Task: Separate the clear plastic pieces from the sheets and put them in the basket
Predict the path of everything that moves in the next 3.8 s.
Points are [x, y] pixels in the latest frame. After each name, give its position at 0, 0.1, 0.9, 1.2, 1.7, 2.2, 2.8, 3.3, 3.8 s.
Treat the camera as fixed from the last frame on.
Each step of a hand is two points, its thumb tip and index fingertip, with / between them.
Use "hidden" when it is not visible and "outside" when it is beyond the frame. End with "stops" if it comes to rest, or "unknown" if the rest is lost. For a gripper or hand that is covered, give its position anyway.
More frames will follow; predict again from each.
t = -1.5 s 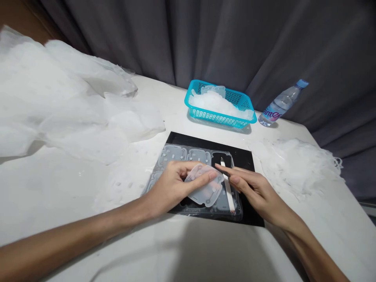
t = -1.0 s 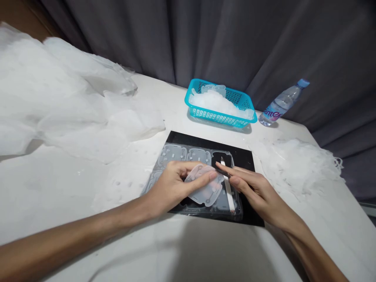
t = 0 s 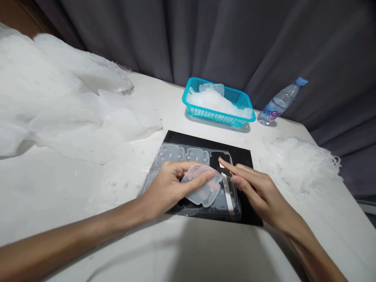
left hand: [217, 174]/[213, 185] [217, 175]/[213, 186] [216, 175]/[211, 187] [215, 175]/[211, 188] [215, 175]/[214, 186] [215, 176]/[214, 188] [216, 178]/[215, 192] [215, 179]/[216, 192] [217, 177]/[217, 189]

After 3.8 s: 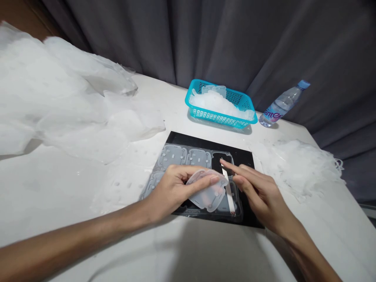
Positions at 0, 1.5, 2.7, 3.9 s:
pink-handled thread snips: [231, 175] [226, 159] [233, 168] [246, 150]
clear plastic piece: [207, 190] [207, 194] [209, 193] [210, 173]
left hand: [219, 178]/[219, 191] [222, 185]/[214, 200] [219, 181]/[222, 194] [196, 141]/[225, 162]
right hand: [235, 179]/[221, 161] [222, 167]/[211, 166] [222, 167]/[226, 176] [244, 154]/[240, 146]

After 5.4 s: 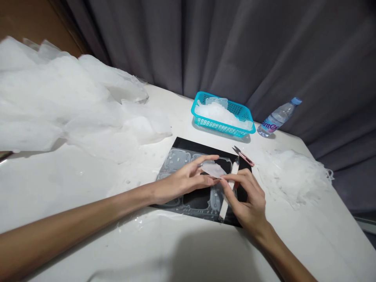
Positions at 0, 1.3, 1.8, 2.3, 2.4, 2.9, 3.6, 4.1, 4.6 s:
white craft knife: [230, 190] [232, 174] [237, 177] [239, 190] [236, 190] [231, 179] [228, 185] [226, 196] [227, 195]
clear plastic piece: [213, 168] [219, 112] hidden hidden hidden hidden hidden hidden hidden
left hand: [214, 178]/[221, 160] [227, 112]/[221, 113] [187, 157]/[189, 148] [189, 188]/[200, 180] [189, 191]/[201, 182] [191, 192]/[204, 180] [193, 193]/[205, 181] [191, 193]/[203, 178] [192, 194]/[203, 179]
right hand: [226, 182]/[222, 180] [232, 168]/[232, 163] [230, 168]/[228, 170] [222, 175]/[214, 163] [221, 176]/[209, 166] [208, 178]/[209, 178] [207, 179]/[206, 182] [206, 180]/[203, 183] [206, 181]/[202, 182]

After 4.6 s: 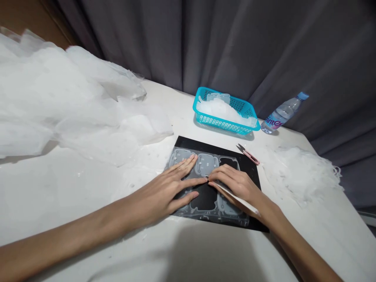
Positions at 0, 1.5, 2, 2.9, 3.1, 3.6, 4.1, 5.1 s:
white craft knife: [236, 197] [258, 165] [225, 174] [220, 159] [222, 159] [233, 166] [255, 128] [220, 186]
clear molded plastic sheet: [197, 186] [188, 190] [191, 191] [201, 189] [198, 192] [192, 189] [191, 186] [188, 192]
clear plastic piece: [206, 164] [196, 166] [196, 166] [206, 174] [197, 179] [206, 161] hidden hidden
left hand: [198, 196]/[208, 179] [196, 159]/[192, 168] [197, 160]/[191, 167] [200, 180]/[199, 187] [203, 173]/[198, 181] [189, 177]/[195, 161] [195, 186]/[198, 163] [183, 200]/[192, 184]
right hand: [212, 182]/[209, 183] [226, 152]/[210, 150] [209, 160]/[208, 167] [209, 154]/[212, 161] [219, 148]/[219, 149] [215, 152]/[213, 156] [251, 110]/[231, 123] [196, 182]/[196, 184]

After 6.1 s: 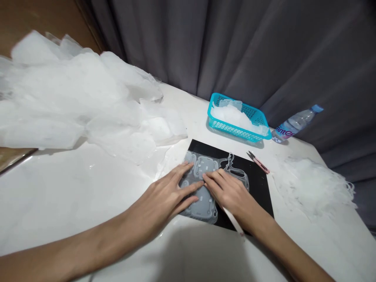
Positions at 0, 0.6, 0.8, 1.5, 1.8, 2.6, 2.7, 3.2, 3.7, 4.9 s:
white craft knife: [228, 212] [279, 175] [257, 172] [246, 172] [246, 166] [224, 174] [224, 175] [222, 174] [218, 192] [212, 213]
clear molded plastic sheet: [201, 192] [205, 192] [203, 196] [203, 196] [203, 196] [198, 202] [199, 202] [196, 202] stops
clear plastic piece: [206, 168] [220, 160] [210, 175] [201, 174] [204, 167] [190, 162] stops
left hand: [194, 197]/[204, 181] [207, 175]/[209, 163] [208, 172]/[203, 176] [205, 168]/[178, 172] [197, 165]/[190, 163] [186, 203]/[199, 188] [187, 203]/[199, 188] [187, 199]/[195, 181] stops
right hand: [210, 185]/[199, 178] [242, 160]/[234, 161] [223, 172]/[215, 173] [220, 175]/[214, 175] [221, 167]/[216, 168] [196, 178]/[194, 175] [196, 179]/[193, 174] [194, 178]/[195, 172] [196, 182]/[193, 186] [200, 177]/[191, 171]

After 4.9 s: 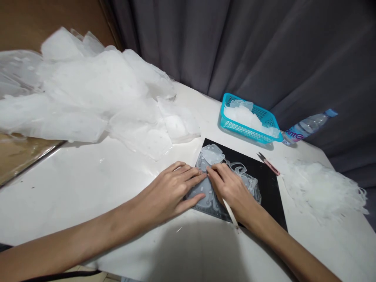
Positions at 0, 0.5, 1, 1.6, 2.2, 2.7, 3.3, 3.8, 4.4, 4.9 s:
white craft knife: [227, 208] [278, 157] [284, 154] [242, 179] [240, 182] [228, 185] [234, 157] [276, 163] [238, 171] [241, 168]
clear molded plastic sheet: [216, 193] [225, 191] [230, 196] stops
clear plastic piece: hidden hidden hidden hidden hidden hidden hidden [239, 154] [218, 166] [217, 166]
clear plastic piece: [212, 154] [234, 146] [226, 166] [218, 162] [212, 159] [193, 137] [220, 158] [218, 166] stops
left hand: [206, 193]/[209, 176] [212, 183]/[207, 162] [226, 156]/[219, 164] [224, 162]/[214, 163] [221, 160]/[213, 160] [201, 127]/[196, 132] [225, 146]/[223, 155] [224, 162]/[218, 160] [225, 189]/[223, 164] [220, 171]/[215, 158]
right hand: [216, 173]/[206, 167] [243, 148]/[240, 157] [254, 142]/[239, 148] [223, 164]/[223, 169] [220, 169]/[217, 172] [222, 168]/[219, 172] [238, 146]/[234, 146] [250, 141]/[239, 144] [223, 160]/[221, 157] [223, 158]/[218, 158]

